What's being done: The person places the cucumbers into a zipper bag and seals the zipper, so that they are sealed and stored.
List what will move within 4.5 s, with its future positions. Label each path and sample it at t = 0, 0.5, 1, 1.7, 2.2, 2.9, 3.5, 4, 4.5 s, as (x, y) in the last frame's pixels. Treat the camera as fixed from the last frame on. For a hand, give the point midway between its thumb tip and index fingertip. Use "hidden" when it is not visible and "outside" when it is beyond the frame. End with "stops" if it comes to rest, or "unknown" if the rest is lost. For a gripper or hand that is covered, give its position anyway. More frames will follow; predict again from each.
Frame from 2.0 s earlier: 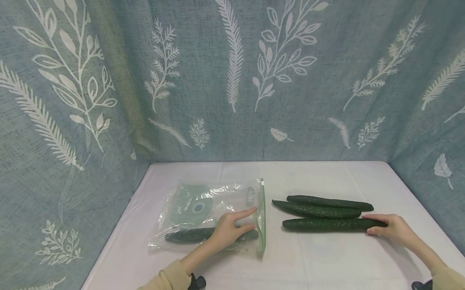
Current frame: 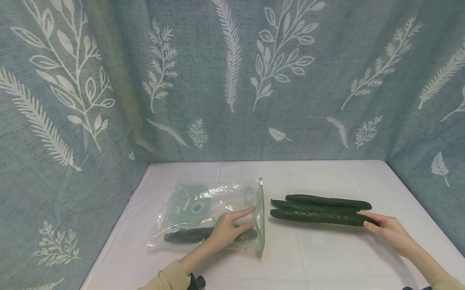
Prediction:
dark green cucumber: (324, 217) (315, 217) (310, 217) (299, 216) (289, 217) (274, 212) (257, 215) (243, 214) (229, 215)
right hand: (345, 215) (337, 214) (331, 213) (319, 213) (310, 213) (294, 207) (278, 209) (264, 208) (251, 207)

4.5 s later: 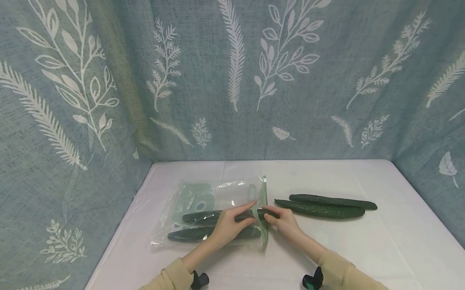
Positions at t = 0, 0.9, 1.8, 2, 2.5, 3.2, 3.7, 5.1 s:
dark green cucumber: (231, 216) (217, 219) stops
right hand: (253, 209) (239, 214) (239, 219) (239, 220) (239, 219) (239, 218) stops

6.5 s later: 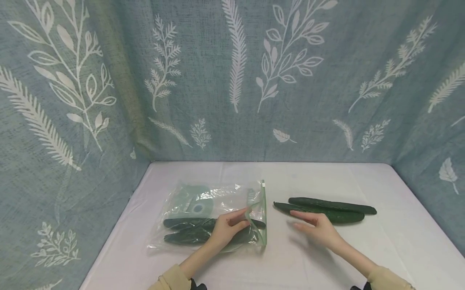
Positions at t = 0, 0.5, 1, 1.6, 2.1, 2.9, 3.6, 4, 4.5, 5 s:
right hand: (281, 216) (308, 209) (327, 207) (327, 212) (326, 218) (326, 218) (326, 219) (326, 216) (325, 214) (320, 217)

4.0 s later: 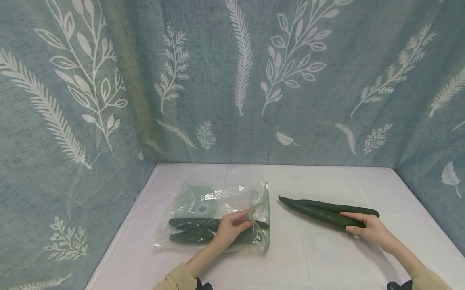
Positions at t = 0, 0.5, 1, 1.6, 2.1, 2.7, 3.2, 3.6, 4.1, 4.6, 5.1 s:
thick pointed green cucumber: (321, 215) (320, 211) (314, 218) (303, 220) (292, 220) (279, 219) (271, 216) (266, 214) (253, 213) (243, 211) (240, 210)
right hand: (329, 218) (328, 215) (323, 218) (312, 219) (302, 218) (289, 216) (281, 215) (276, 213) (264, 212) (254, 210) (251, 210)

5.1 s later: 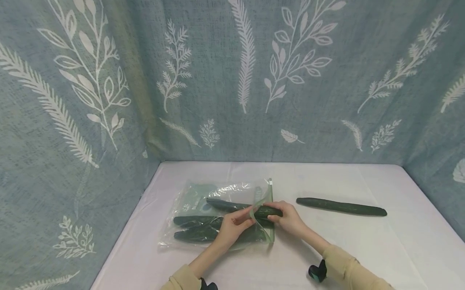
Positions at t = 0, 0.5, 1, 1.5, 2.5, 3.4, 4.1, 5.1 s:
thick pointed green cucumber: (244, 209) (235, 208) (227, 208) stops
right hand: (255, 209) (246, 210) (241, 210) (237, 206) (239, 207) (243, 210) (264, 206) (305, 202)

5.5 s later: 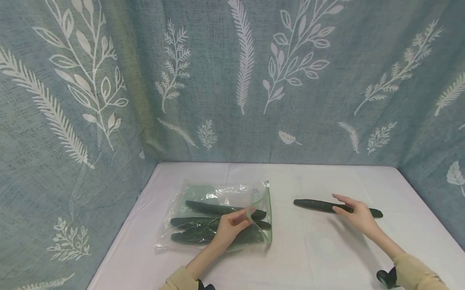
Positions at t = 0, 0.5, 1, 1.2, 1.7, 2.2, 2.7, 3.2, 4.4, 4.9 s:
slender dark green cucumber: (336, 208) (336, 208) (336, 209) (336, 208) (336, 208) (335, 208) (335, 208) (333, 206) (323, 204) (314, 208)
right hand: (321, 199) (341, 198) (336, 205) (336, 207) (336, 208) (336, 208) (336, 207) (334, 205) (325, 204) (317, 207)

